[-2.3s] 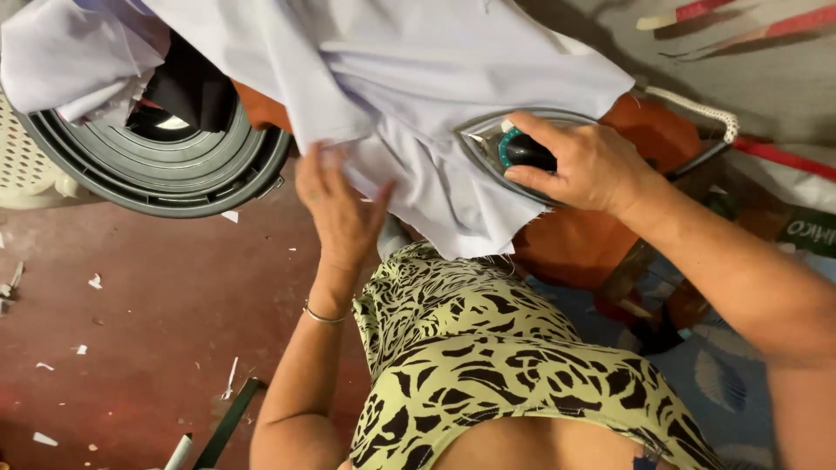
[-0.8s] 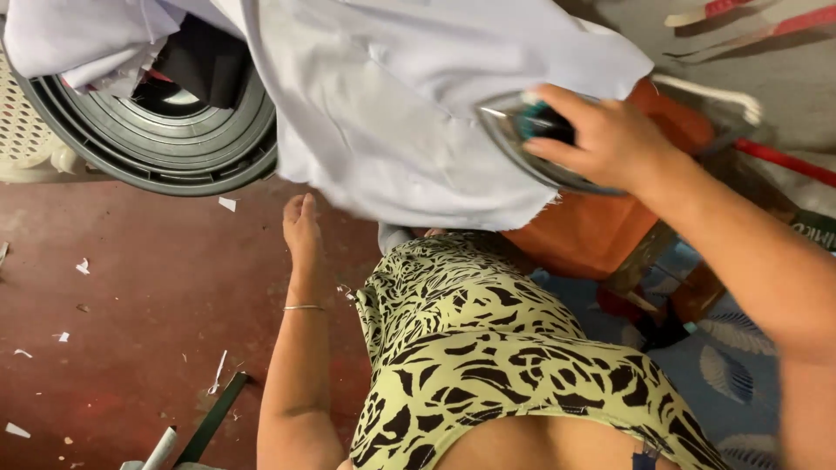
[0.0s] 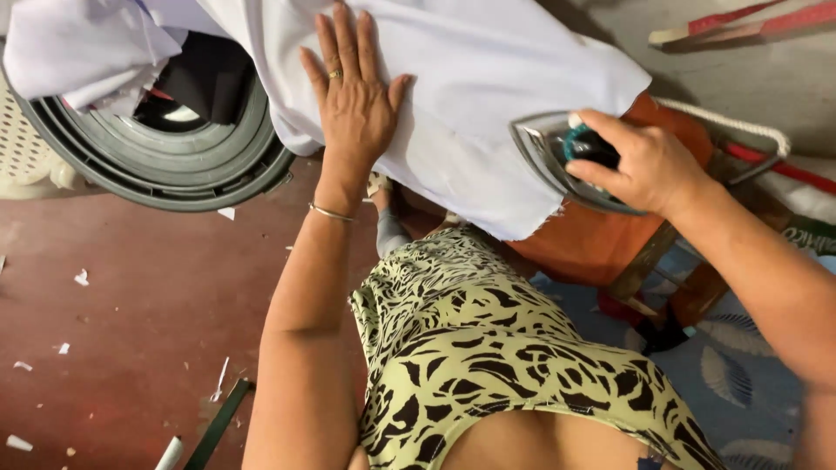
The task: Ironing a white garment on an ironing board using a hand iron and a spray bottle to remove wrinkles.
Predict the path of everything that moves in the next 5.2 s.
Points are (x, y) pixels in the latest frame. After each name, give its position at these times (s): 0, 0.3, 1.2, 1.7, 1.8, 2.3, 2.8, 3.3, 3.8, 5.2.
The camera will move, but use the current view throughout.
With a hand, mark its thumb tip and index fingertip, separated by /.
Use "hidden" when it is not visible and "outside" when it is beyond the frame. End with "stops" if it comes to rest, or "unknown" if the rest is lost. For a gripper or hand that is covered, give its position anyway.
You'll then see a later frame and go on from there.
steam iron with teal dial: (588, 157) (596, 163) (508, 179) (562, 208) (582, 222) (665, 264) (631, 228) (556, 167) (585, 166) (538, 186)
large white garment: (451, 91) (451, 91) (451, 91) (451, 91) (451, 91) (451, 91) (451, 91) (451, 91) (451, 91) (432, 126)
left hand: (414, 71)/(362, 13) (408, 69)/(355, 7) (383, 59)/outside (405, 95)/(385, 35) (439, 132)/(430, 72) (506, 177)/(512, 114) (510, 121)/(492, 49) (450, 95)/(428, 23) (445, 95)/(425, 29) (412, 201)/(406, 198)
right hand: (576, 167)/(576, 119) (587, 172)/(587, 118) (486, 160)/(499, 103) (526, 198)/(539, 150) (552, 219)/(564, 175) (665, 249)/(682, 203) (615, 224)/(628, 177) (530, 179)/(531, 131) (560, 193)/(550, 153) (498, 204)/(492, 149)

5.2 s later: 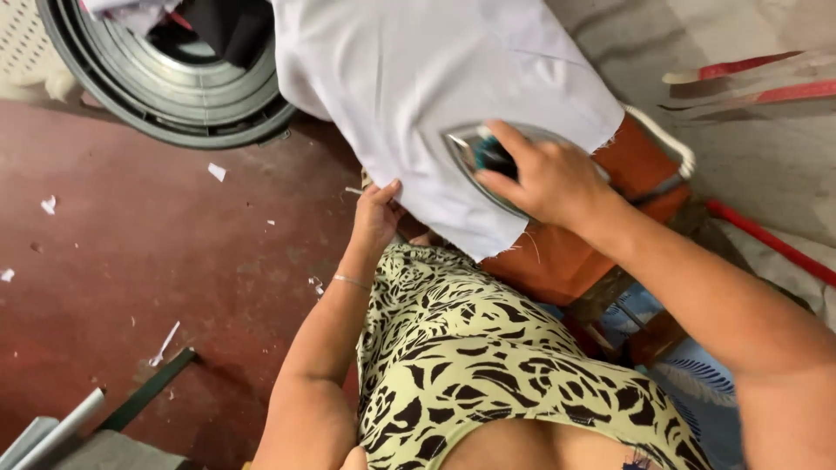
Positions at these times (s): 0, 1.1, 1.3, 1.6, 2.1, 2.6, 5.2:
steam iron with teal dial: (520, 167) (547, 201) (503, 166) (489, 160) (608, 206) (516, 106) (366, 17)
large white garment: (431, 91) (427, 82) (439, 47) (439, 47) (436, 11) outside outside
left hand: (398, 178)/(394, 175) (382, 187)/(375, 186) (340, 144)/(333, 137) (422, 65)/(436, 40) (507, 110)/(503, 30) outside outside
right hand: (478, 176)/(483, 123) (518, 208)/(529, 159) (460, 178)/(471, 131) (440, 170)/(447, 122) (598, 184)/(626, 139) (495, 87)/(512, 48) outside

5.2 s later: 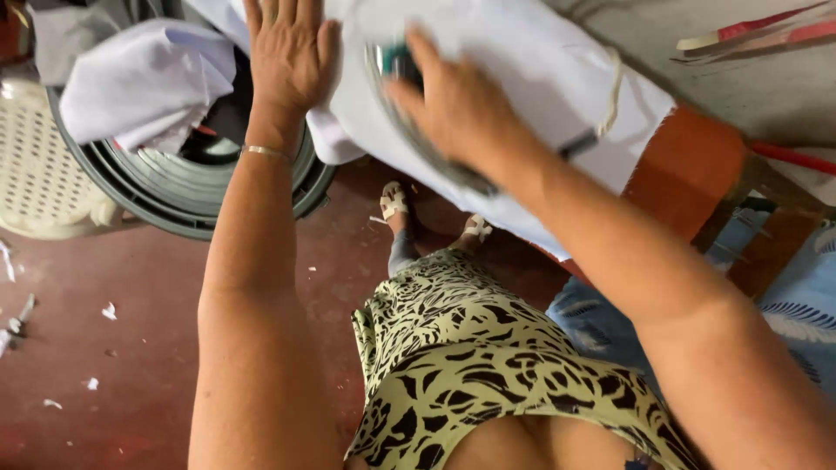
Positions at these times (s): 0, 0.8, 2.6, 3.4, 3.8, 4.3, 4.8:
steam iron with teal dial: (428, 111) (676, 264) hidden (439, 128) (400, 106) (441, 141) (437, 139)
large white garment: (509, 85) (485, 116) (344, 42) stops
left hand: (335, 17)/outside (484, 122)/(500, 102) (394, 77)/(352, 31) (302, 5)/outside outside outside outside
right hand: (385, 81)/(408, 30) (676, 251)/(686, 199) unknown

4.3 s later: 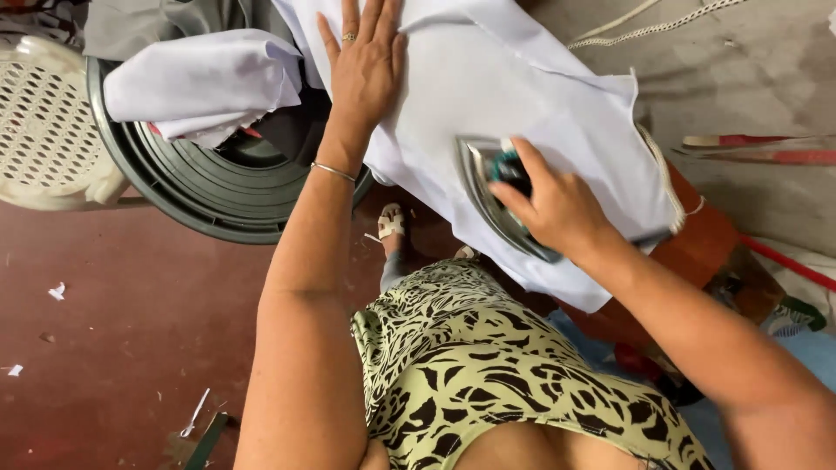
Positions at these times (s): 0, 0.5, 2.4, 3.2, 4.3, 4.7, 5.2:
steam iron with teal dial: (515, 193) (512, 192) (478, 136) (765, 324) (678, 235) (633, 199) (573, 166)
large white garment: (490, 111) (490, 111) (490, 111) (548, 155) (484, 108) stops
left hand: (400, 32)/outside (397, 30)/outside (402, 23)/(398, 24) (582, 186)/(581, 186) (538, 193)/(543, 154) (538, 188)/(547, 134) (497, 145)/(493, 87)
right hand: (494, 184)/(509, 137) (489, 174)/(509, 127) (459, 101)/(482, 58) (771, 297)/(795, 271) (651, 239)/(655, 191) (612, 201)/(620, 154) (549, 173)/(562, 125)

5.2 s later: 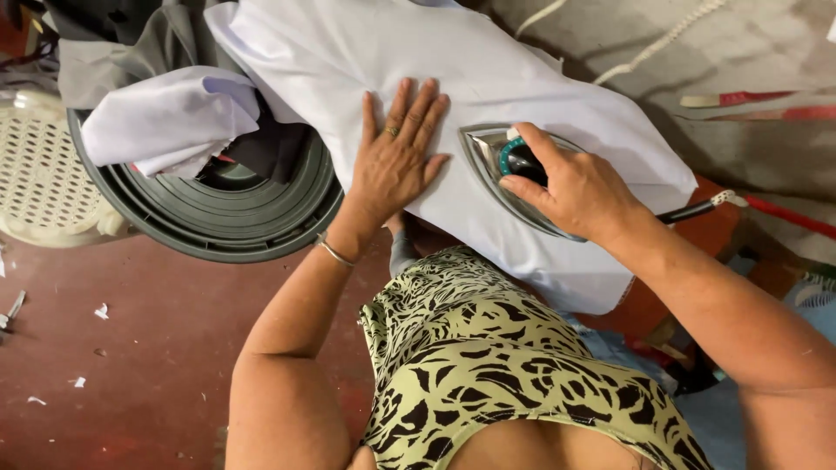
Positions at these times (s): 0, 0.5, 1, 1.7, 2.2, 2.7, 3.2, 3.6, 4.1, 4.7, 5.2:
steam iron with teal dial: (529, 175) (497, 163) (446, 128) (523, 156) (606, 255) (632, 284) (593, 269) (588, 265) (574, 257) (552, 226) (551, 223)
large white garment: (457, 115) (457, 115) (457, 115) (467, 81) (478, 128) (509, 153) stops
left hand: (455, 157)/(444, 96) (406, 118)/(386, 52) (372, 99)/(366, 34) (478, 118)/(482, 137) (577, 228)/(599, 227) (522, 243)/(509, 201) (507, 231)/(519, 203) (503, 231)/(510, 198) (495, 222)/(502, 186) (454, 177)/(454, 138) (417, 137)/(411, 103)
right hand: (507, 183)/(519, 129) (483, 170)/(494, 113) (414, 141)/(430, 70) (645, 223)/(647, 224) (703, 304)/(704, 313) (673, 311)/(692, 276) (565, 267)/(569, 216) (577, 269)/(588, 215) (551, 247)/(583, 238) (542, 226)/(550, 200) (542, 226)/(551, 201)

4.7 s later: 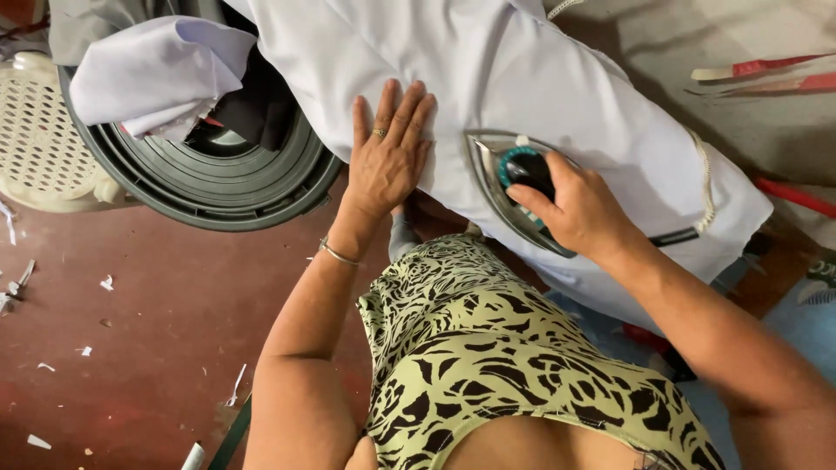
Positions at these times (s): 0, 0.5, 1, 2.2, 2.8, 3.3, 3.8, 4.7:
steam iron with teal dial: (528, 188) (526, 185) (511, 175) (547, 189) (475, 128) (543, 204) (529, 195) (494, 123)
left hand: (430, 138)/(429, 95) (386, 88)/(379, 51) outside unknown
right hand: (514, 187)/(528, 161) (514, 186)/(528, 163) (486, 174)/(522, 171) (533, 201)/(558, 185) (452, 121)/(492, 115) (535, 207)/(552, 184) (520, 202)/(539, 183) (650, 266)/(658, 250)

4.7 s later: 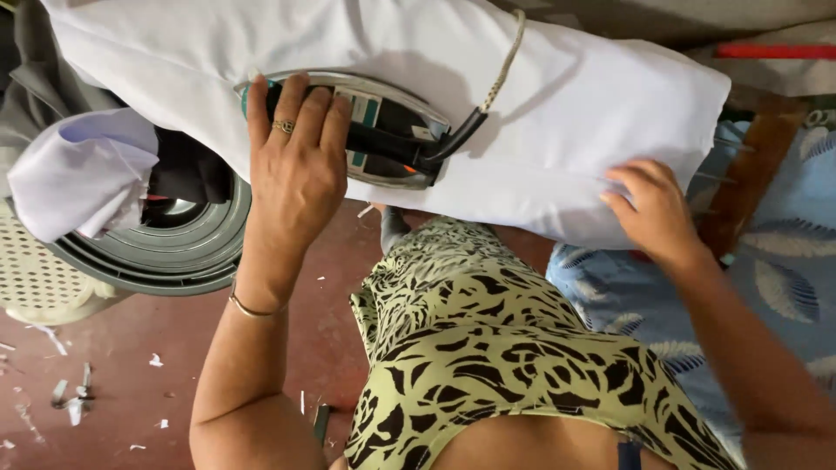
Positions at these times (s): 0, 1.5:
steam iron with teal dial: (359, 128) (544, 190)
left hand: (331, 123)/(344, 103) (491, 179)/(507, 139)

